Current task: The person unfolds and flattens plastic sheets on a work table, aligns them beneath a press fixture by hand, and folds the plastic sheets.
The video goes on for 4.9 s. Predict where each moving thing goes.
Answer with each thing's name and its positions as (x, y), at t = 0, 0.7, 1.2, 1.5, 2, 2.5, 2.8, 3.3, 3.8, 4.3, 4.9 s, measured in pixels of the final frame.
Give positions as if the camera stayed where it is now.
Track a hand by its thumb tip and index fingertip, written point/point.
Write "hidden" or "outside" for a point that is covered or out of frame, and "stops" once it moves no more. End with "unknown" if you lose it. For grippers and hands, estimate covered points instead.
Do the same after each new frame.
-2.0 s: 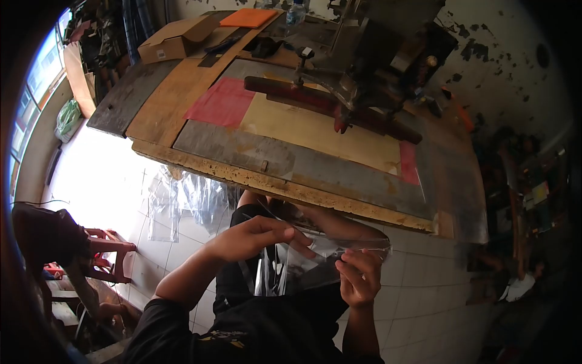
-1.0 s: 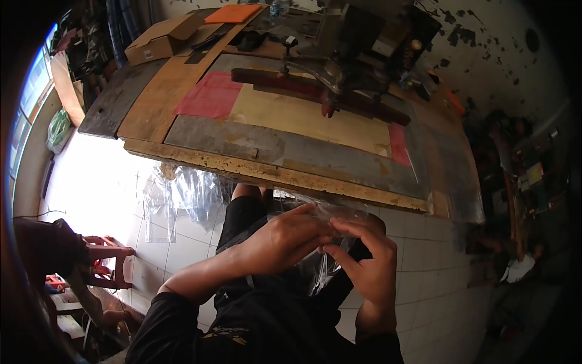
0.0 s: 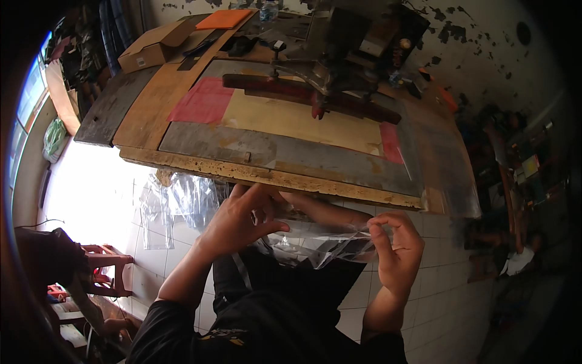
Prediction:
clear plastic sheet: (323, 244) (344, 243) (324, 193) (327, 178) (327, 183) (326, 184) (325, 186) (323, 182) (319, 180) (313, 180) (303, 190)
left hand: (287, 228)/(279, 207) (271, 226)/(263, 218) (278, 146)/(277, 125) (278, 150)/(279, 128) (279, 152)/(281, 134) (279, 151)/(280, 136) (278, 151)/(279, 137) (273, 146)/(274, 134) (260, 132)/(262, 119) (237, 124)/(238, 106) (227, 123)/(228, 104)
right hand: (370, 227)/(371, 223) (427, 214)/(421, 208) (395, 164)/(389, 164) (389, 164)/(383, 164) (392, 166)/(387, 164) (392, 167)/(388, 164) (391, 167)/(388, 164) (389, 168)/(386, 162) (384, 181)/(380, 165) (395, 181)/(389, 166) (393, 183)/(396, 177)

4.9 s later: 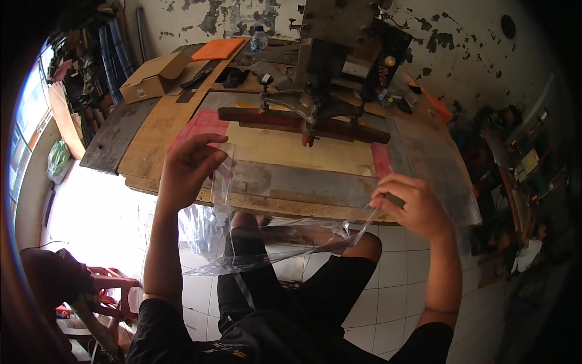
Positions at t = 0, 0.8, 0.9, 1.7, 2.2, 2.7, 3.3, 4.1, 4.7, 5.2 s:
clear plastic sheet: (291, 215) (294, 213) (294, 212) (297, 211) (294, 204) (301, 221) (300, 209) (303, 211) (303, 210) (304, 207)
left hand: (221, 157)/(221, 140) (217, 158)/(217, 141) (217, 157)/(217, 142) (219, 158)/(217, 142) (228, 160)/(225, 144) (258, 153)/(259, 143) (260, 149)/(265, 146) (256, 151)/(266, 147) (266, 159)/(267, 149) (265, 171)/(265, 150)
right hand: (377, 202)/(380, 196) (388, 182)/(386, 180) (387, 181)/(386, 181) (389, 174)/(399, 165) (385, 167)/(390, 160) (360, 162)/(363, 159) (351, 157)/(350, 151) (352, 157)/(348, 152) (332, 160)/(340, 154) (351, 169)/(352, 158)

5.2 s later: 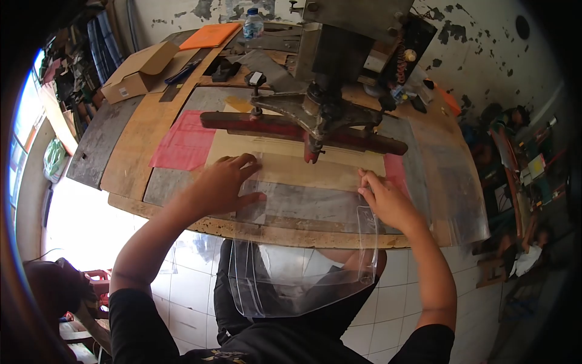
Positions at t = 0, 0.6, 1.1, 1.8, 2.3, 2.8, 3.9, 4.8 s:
clear plastic sheet: (305, 237) (306, 227) (306, 216) (303, 215) (303, 215) (303, 216) (309, 219) (308, 221)
left hand: (258, 195)/(259, 166) (259, 185)/(262, 159) (259, 178)/(263, 151) (259, 177)/(259, 152) (257, 177)/(258, 152) (259, 176)/(257, 151) (247, 203)/(246, 184) (239, 205)/(233, 187)
right hand: (362, 191)/(363, 175) (360, 181)/(362, 166) (360, 173)/(363, 156) (361, 174)/(365, 169) (361, 174)/(366, 170) (362, 174)/(368, 171) (378, 194)/(375, 181) (380, 217)/(381, 203)

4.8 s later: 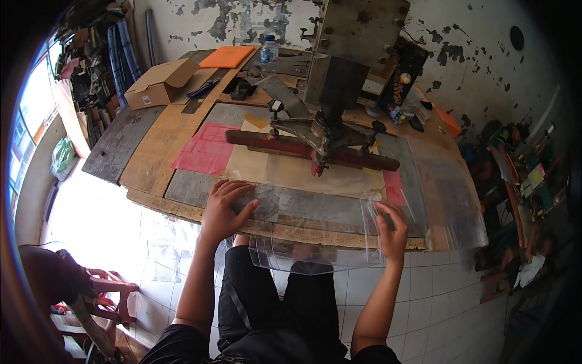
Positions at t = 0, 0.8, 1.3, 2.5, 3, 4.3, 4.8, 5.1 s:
clear plastic sheet: (316, 218) (315, 220) (315, 220) (314, 220) (312, 221) (312, 237) stops
right hand: (378, 216)/(379, 206) (378, 216)/(379, 205) (377, 216)/(379, 205) (376, 216)/(378, 206) (381, 209)/(380, 199) (382, 229)/(382, 225) stops

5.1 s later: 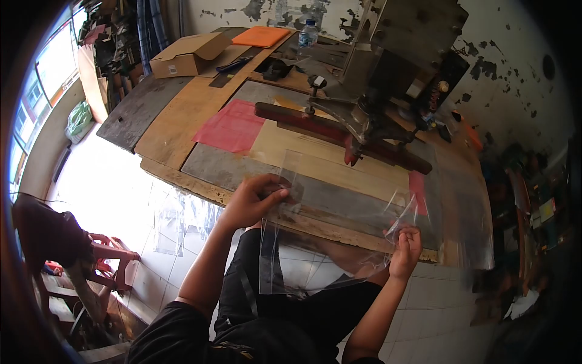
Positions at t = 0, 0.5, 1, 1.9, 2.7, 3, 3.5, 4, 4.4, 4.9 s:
clear plastic sheet: (335, 229) (334, 228) (333, 231) (328, 261) (324, 263) (320, 263) (319, 259) (328, 291) (327, 293) (328, 296)
left hand: (286, 193)/(285, 187) (286, 193)/(285, 186) (285, 193)/(287, 178) (333, 269)/(335, 259) (329, 275)/(334, 263) (332, 279)/(334, 271) (336, 270)/(334, 262) (333, 272)/(333, 257) (331, 263)/(331, 254) (344, 273)/(346, 262)
right hand: (402, 234)/(401, 232) (402, 233)/(401, 231) (402, 232)/(400, 229) (374, 268)/(378, 266) (370, 284)/(375, 278) (375, 280)/(380, 275) (366, 270)/(384, 260) (358, 267)/(367, 260) stops

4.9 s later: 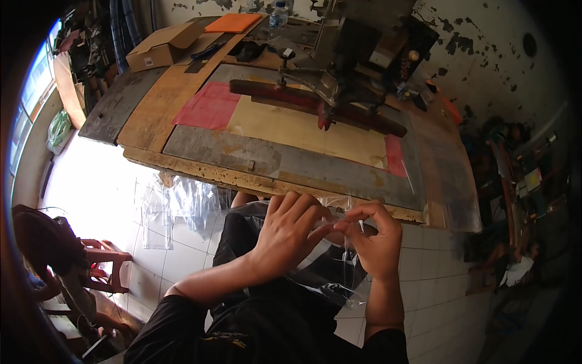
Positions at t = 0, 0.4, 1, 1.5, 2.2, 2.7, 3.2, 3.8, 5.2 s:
clear plastic sheet: (314, 253) (314, 255) (311, 249) (315, 247) (313, 246) (328, 229) (321, 209) (321, 203) (317, 203)
left hand: (327, 229)/(327, 216) (331, 228)/(331, 222) (332, 228)/(336, 220) (323, 223)/(320, 217) (323, 219)/(317, 215) (293, 189)/(290, 185) (281, 155)/(278, 141) (279, 147)/(276, 150) (274, 148)/(271, 146)
right hand: (338, 224)/(348, 213) (336, 233)/(346, 213) (342, 229)/(348, 213) (347, 216)/(351, 211) (341, 216)/(347, 211) (394, 186)/(392, 183) (385, 173)/(382, 176) stops

